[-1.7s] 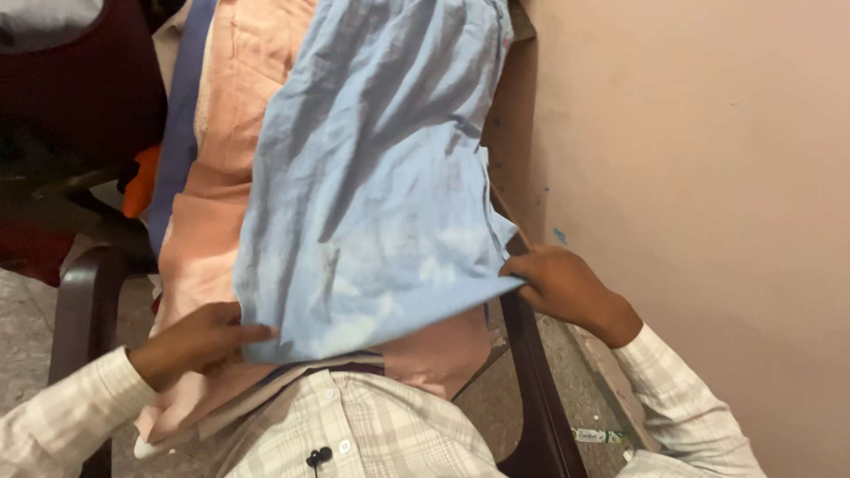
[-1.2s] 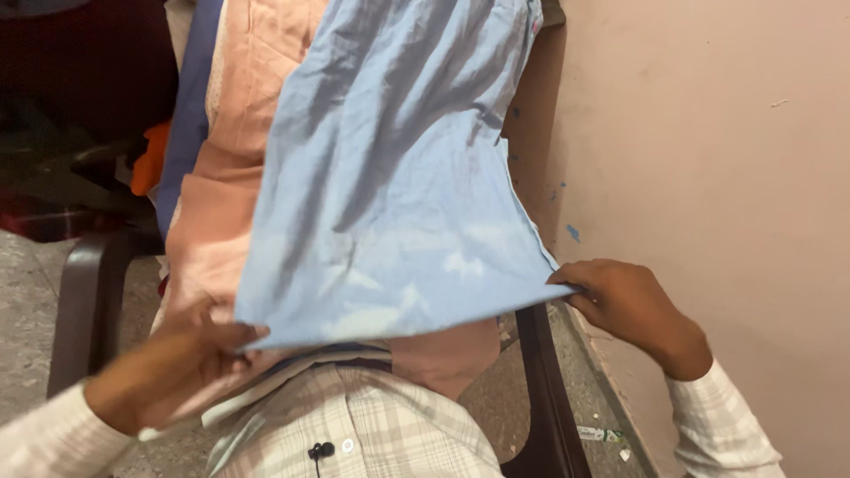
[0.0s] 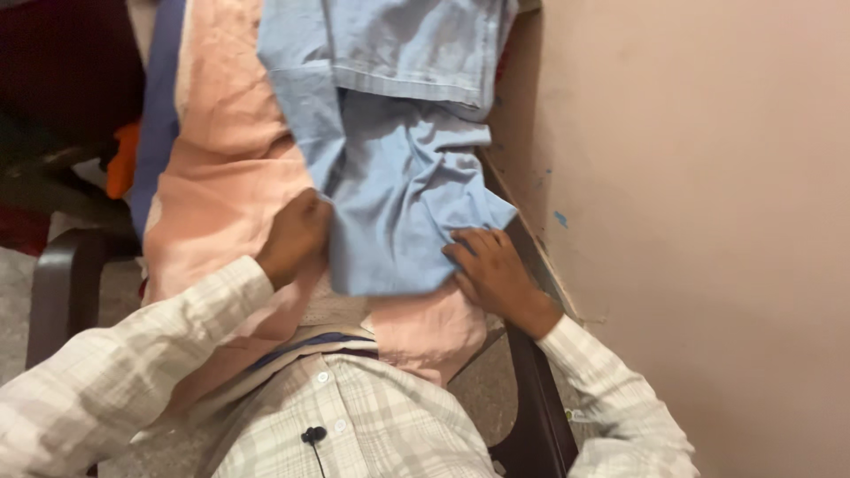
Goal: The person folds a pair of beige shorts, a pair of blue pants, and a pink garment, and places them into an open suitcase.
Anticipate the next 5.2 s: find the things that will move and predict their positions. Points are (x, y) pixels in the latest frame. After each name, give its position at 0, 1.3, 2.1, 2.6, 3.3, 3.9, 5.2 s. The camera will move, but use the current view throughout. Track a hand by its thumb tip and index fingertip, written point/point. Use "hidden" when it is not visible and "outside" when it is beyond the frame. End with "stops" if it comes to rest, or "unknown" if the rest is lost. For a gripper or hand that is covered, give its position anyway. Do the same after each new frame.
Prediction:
light blue pants: (398, 146) (377, 177) (375, 190) (339, 164) (350, 165) (349, 171) (358, 146)
left hand: (327, 204)/(327, 212) (229, 316)/(213, 328) (315, 216)/(318, 198) (270, 173)/(268, 150) (289, 212)/(265, 224) (301, 133)/(289, 120) unknown
right hand: (459, 277)/(447, 250) (522, 346)/(505, 329) (423, 188)/(418, 176) (329, 110)/(335, 96) (439, 164)/(449, 151) (451, 144)/(458, 142) outside

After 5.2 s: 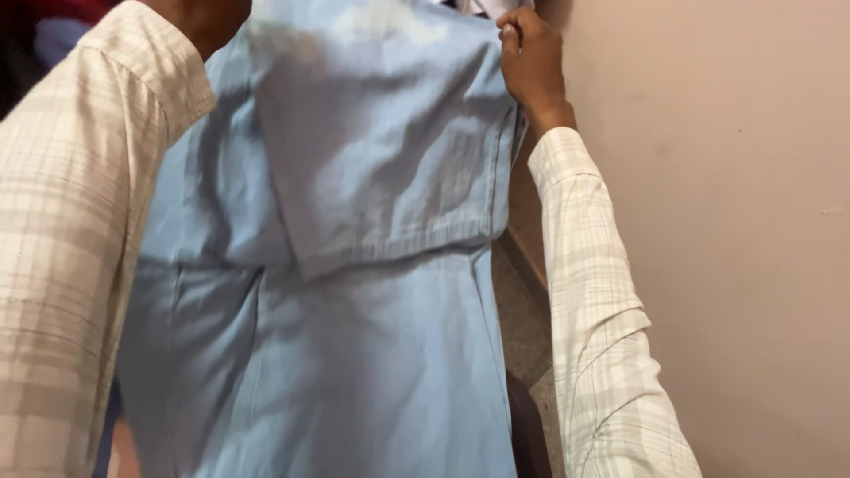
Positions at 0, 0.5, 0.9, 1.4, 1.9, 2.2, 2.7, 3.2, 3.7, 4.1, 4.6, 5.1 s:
light blue pants: (339, 252) (339, 254) (312, 336) (344, 455) (338, 433) (325, 426) (303, 401) (377, 442) (416, 372) (415, 416) (419, 426) (392, 424)
right hand: (509, 26)/(506, 19) (506, 40)/(516, 22) (594, 205)/(601, 191) outside outside outside/(418, 476) (165, 320)/(97, 283) (425, 313)/(386, 324) (473, 322)/(460, 308) outside outside outside

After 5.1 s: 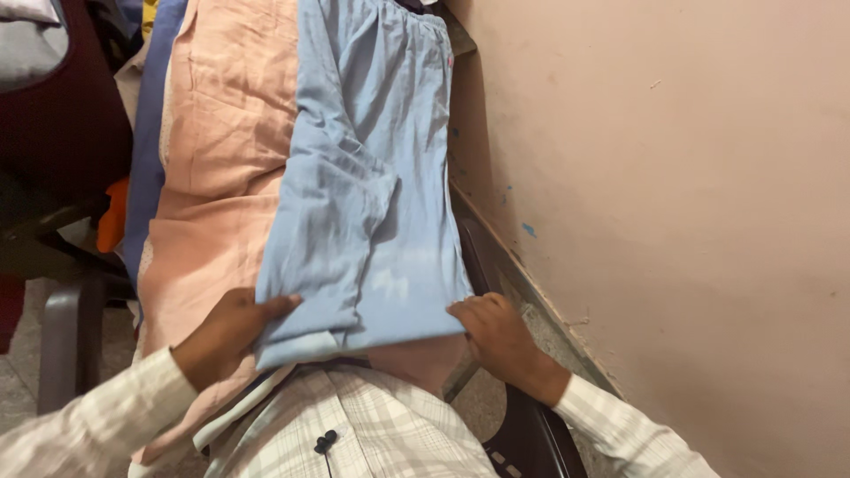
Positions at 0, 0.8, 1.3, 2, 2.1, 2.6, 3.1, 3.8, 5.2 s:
light blue pants: (372, 193) (365, 183) (362, 143) (360, 98) (355, 102) (338, 245) (366, 41) (301, 238) (292, 200)
left hand: (295, 301)/(299, 313) (265, 280)/(293, 240) unknown
right hand: (472, 328)/(450, 309) (502, 268)/(493, 260) (482, 71)/(495, 63) (425, 173)/(423, 157) (449, 153)/(443, 137) (432, 318)/(412, 296) outside (419, 320)/(398, 290) (368, 152)/(348, 133)

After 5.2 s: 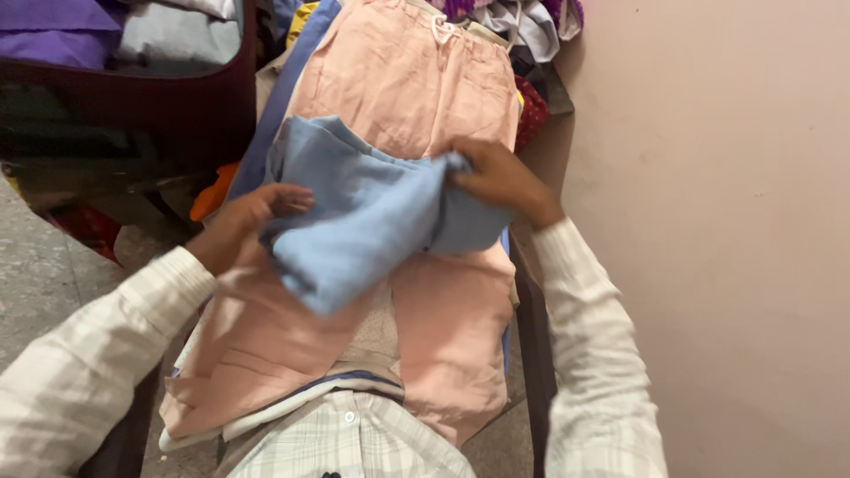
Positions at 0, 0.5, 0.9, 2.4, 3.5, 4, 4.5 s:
light blue pants: (372, 212) (383, 197) (376, 181) (378, 211) outside outside outside
left hand: (275, 221)/(307, 199) (318, 196)/(309, 178) (310, 173)/(280, 138) (314, 199)/(287, 182) (222, 106)/(224, 69) (116, 1)/(148, 11) (179, 30)/(132, 33)
right hand: (452, 184)/(437, 163) (471, 199)/(471, 167) (440, 173)/(451, 143) (446, 245)/(459, 211) outside outside outside

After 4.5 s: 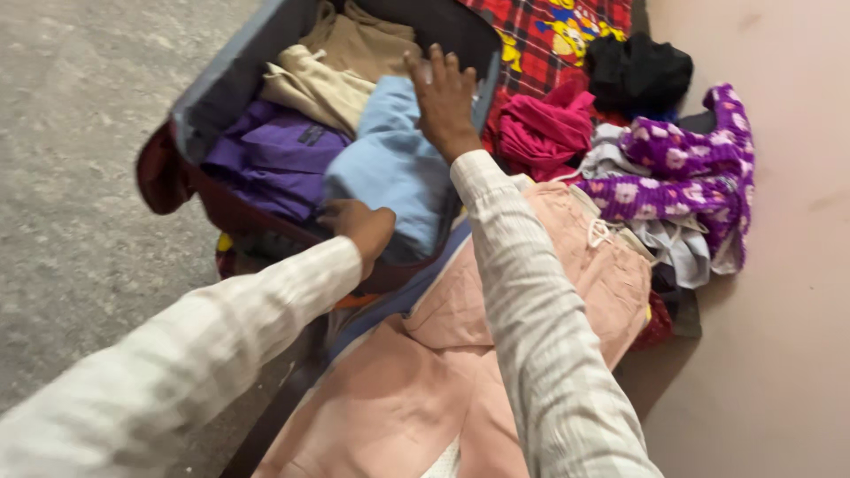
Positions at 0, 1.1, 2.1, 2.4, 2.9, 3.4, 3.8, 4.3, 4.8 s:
light blue pants: (392, 166) (379, 150) (375, 159) (380, 139) (380, 137) (350, 184) stops
pink drawstring pants: (465, 358) (465, 358) (465, 358) (465, 358) (465, 358) (465, 358) (465, 358) (465, 358) (457, 311)
left hand: (389, 209)/(352, 189) (387, 240)/(400, 184) (386, 250)/(396, 207) (367, 212)/(382, 189) (348, 239)/(353, 237) (360, 215)/(369, 203) outside/(419, 430) outside/(375, 474) outside
right hand: (415, 121)/(412, 63) (416, 137)/(420, 131) (387, 191)/(364, 111) (380, 192)/(387, 128) (371, 202)/(376, 167) (455, 309)/(459, 295) outside/(500, 468) outside outside

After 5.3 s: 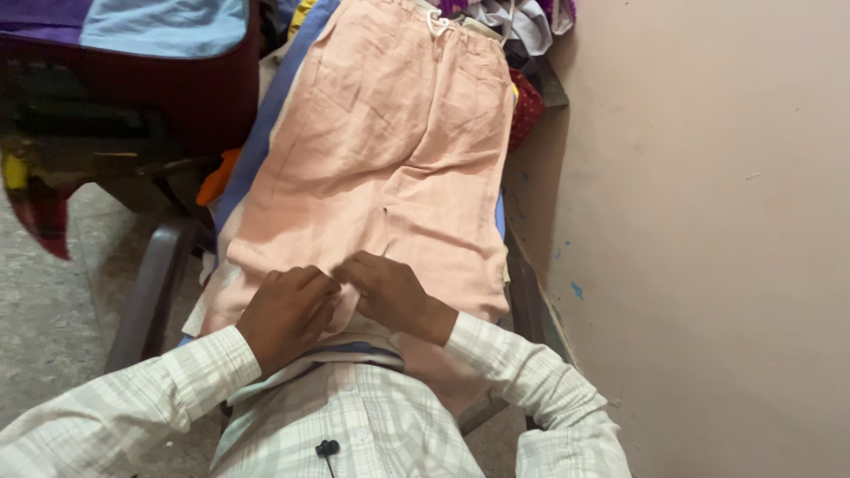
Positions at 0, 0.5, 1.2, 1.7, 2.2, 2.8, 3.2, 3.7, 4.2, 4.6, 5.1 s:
pink drawstring pants: (382, 197) (380, 195) (379, 201) (382, 200) (388, 202) (403, 183) (409, 174) (419, 170) stops
left hand: (327, 306)/(331, 287) (270, 258)/(254, 246) (260, 320)/(244, 311) (250, 320)/(251, 294) (271, 375)/(288, 394) (326, 50)/(304, 47) (290, 162)/(274, 143) (286, 146)/(277, 129) (287, 121)/(276, 86) (290, 124)/(269, 99) (278, 128)/(267, 106)
right hand: (361, 291)/(338, 265) (366, 332)/(348, 289) (389, 306)/(369, 282) (353, 347)/(336, 326) (364, 361)/(347, 350) (426, 144)/(424, 146) (424, 89)/(424, 94) (380, 54)/(389, 40) (404, 2)/(413, 8) outside (426, 72)/(438, 71)

